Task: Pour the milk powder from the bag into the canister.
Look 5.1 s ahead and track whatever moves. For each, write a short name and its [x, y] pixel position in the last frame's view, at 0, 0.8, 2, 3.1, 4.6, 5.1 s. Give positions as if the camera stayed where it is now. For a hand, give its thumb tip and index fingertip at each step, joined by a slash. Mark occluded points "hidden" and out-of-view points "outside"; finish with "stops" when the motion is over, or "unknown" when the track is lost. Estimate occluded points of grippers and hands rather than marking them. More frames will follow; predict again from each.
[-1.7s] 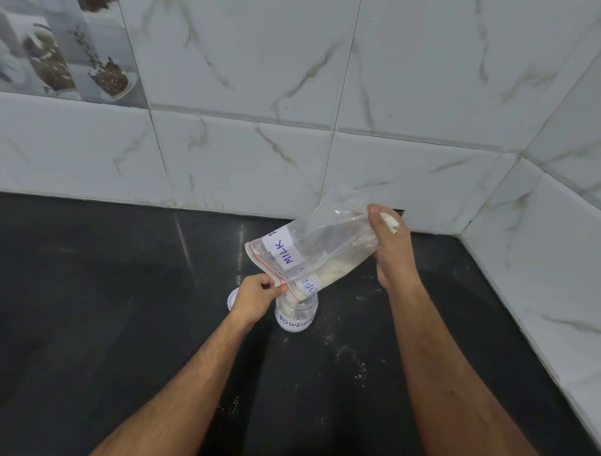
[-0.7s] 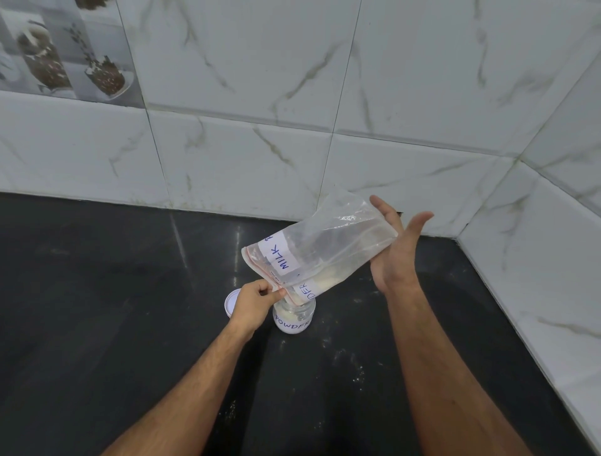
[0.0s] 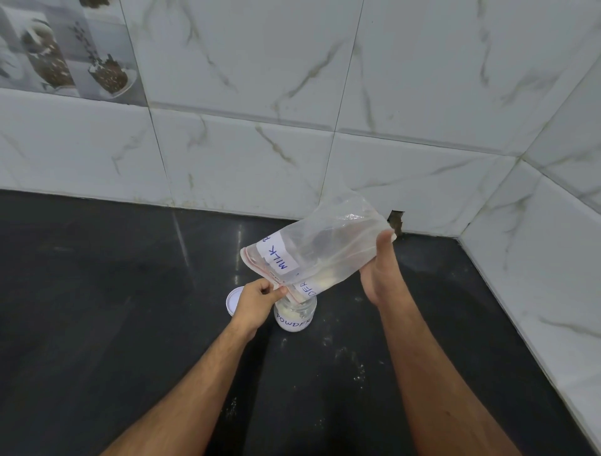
clear zip bag labelled MILK POWDER: [317, 245] [311, 246] [302, 236] [304, 231] [343, 238] [369, 235]
left hand: [285, 289]/[286, 289] [286, 287]/[288, 282] [285, 285]/[287, 284] [286, 280]/[286, 284] [275, 272]/[268, 251] [335, 219]/[334, 217]
right hand: [363, 222]/[347, 213] [392, 233]/[342, 221] [329, 235]/[313, 228] [333, 235]/[308, 231] [356, 249]/[344, 243] [411, 254]/[391, 268]

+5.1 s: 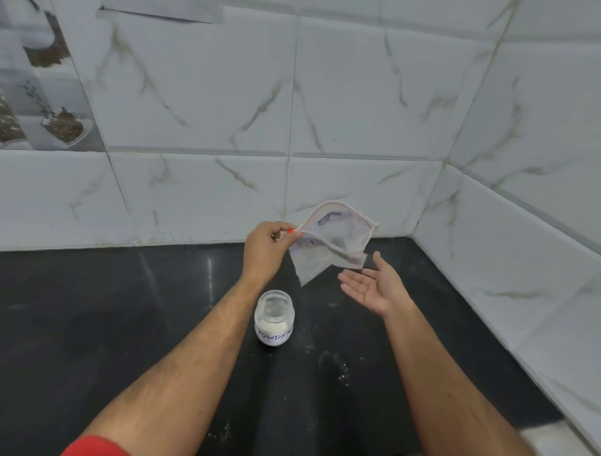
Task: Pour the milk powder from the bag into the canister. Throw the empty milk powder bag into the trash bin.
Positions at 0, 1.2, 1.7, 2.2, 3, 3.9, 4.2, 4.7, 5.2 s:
clear zip bag labelled MILK POWDER: [331, 241] [390, 302] [404, 292] [415, 284] [399, 306] [416, 324] [408, 319] [404, 311] [390, 309]
left hand: [299, 231]/[298, 230] [340, 236]/[344, 240] [345, 242]/[366, 259] [352, 263]/[351, 290] [368, 242]/[370, 251] [388, 245]/[394, 260] [374, 242]/[380, 258] [361, 242]/[365, 259] [344, 243]/[350, 259]
right hand: [369, 253]/[355, 268] [446, 246]/[455, 255] [459, 230]/[457, 235] [474, 226]/[474, 236] [460, 240]/[458, 234] [400, 248]/[407, 257] [406, 251]/[405, 260] [420, 262]/[428, 273] [444, 271]/[453, 282]

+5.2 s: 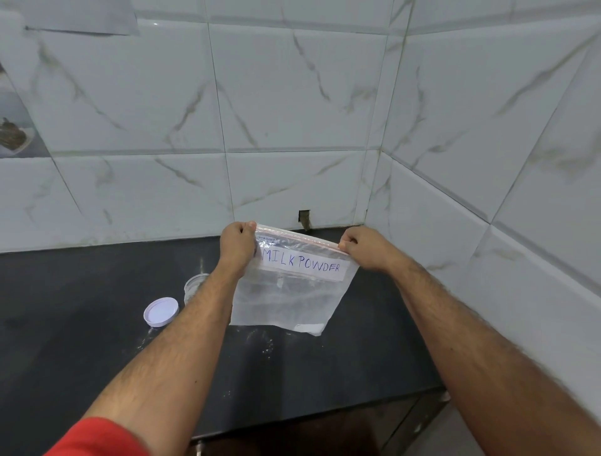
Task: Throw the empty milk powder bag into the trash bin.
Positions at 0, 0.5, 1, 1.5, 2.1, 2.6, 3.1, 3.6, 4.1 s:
clear zip bag labelled MILK POWDER: [291, 280] [297, 280] [284, 286] [272, 367] outside outside outside outside outside
left hand: [250, 223]/[254, 237] [246, 227]/[251, 240] [251, 244]/[264, 264] [270, 310]/[272, 285] [361, 418]/[354, 419] outside outside outside outside
right hand: [342, 244]/[345, 252] [356, 236]/[354, 243] [337, 260]/[330, 257] [361, 341]/[368, 319] outside outside outside outside outside

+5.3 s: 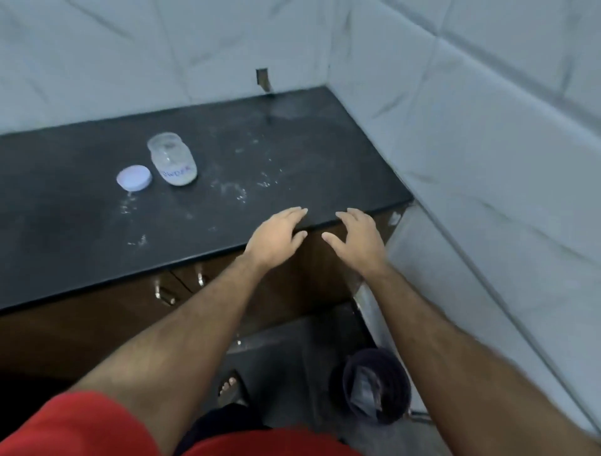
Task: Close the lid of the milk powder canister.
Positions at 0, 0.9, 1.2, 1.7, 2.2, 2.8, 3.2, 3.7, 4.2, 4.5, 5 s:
clear jar labelled POWDER: [173, 160] [173, 160] [173, 160] [171, 155] [167, 143] [145, 158] [155, 149] [146, 144] [142, 141] [143, 141] [150, 131]
round white jar lid: [134, 178] [134, 178] [134, 178] [134, 178] [137, 173] [129, 124] [138, 124] [130, 116] [125, 119] [127, 113] [137, 108]
left hand: [303, 231]/[303, 207] [148, 134]/[141, 115] [143, 136]/[132, 123] [126, 161]/[121, 150] [149, 185]/[138, 159] [126, 107]/[132, 129] [141, 118]/[138, 116] [131, 97]/[150, 122] [127, 97]/[146, 126] [136, 104]/[146, 113] [131, 107]/[136, 106]
right hand: [325, 234]/[339, 215] [181, 135]/[204, 115] [173, 138]/[188, 115] [164, 181]/[183, 144] [157, 166]/[175, 136] [137, 177]/[155, 148] [147, 165]/[165, 138] [136, 154]/[154, 133] [138, 160]/[152, 119] [133, 150]/[151, 130] [138, 144]/[160, 117]

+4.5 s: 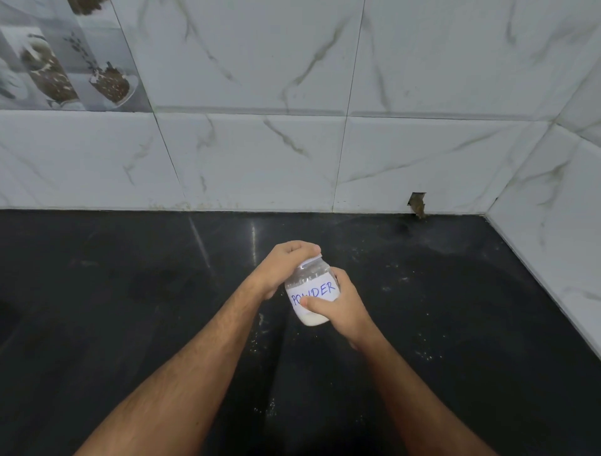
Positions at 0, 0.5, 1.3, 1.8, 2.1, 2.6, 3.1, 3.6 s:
clear jar labelled POWDER: [312, 292] [321, 280] [321, 277] [315, 284] [312, 282] [324, 281] [349, 292] [351, 253]
round white jar lid: [306, 260] [315, 252] [317, 247] [318, 249] [317, 246] [325, 248] [345, 270] [344, 237]
left hand: [318, 250]/[320, 256] [308, 249]/[308, 241] [322, 234]/[315, 239] [332, 248]/[322, 230] [330, 246]/[327, 228] [313, 230]/[313, 228] [335, 283]/[336, 265] [342, 246]/[336, 233]
right hand: [300, 304]/[319, 274] [304, 294]/[333, 262] [301, 290]/[334, 257] [298, 297]/[322, 261] [296, 297]/[316, 260] [308, 300]/[328, 261] [347, 308]/[353, 273] [359, 263]/[350, 239]

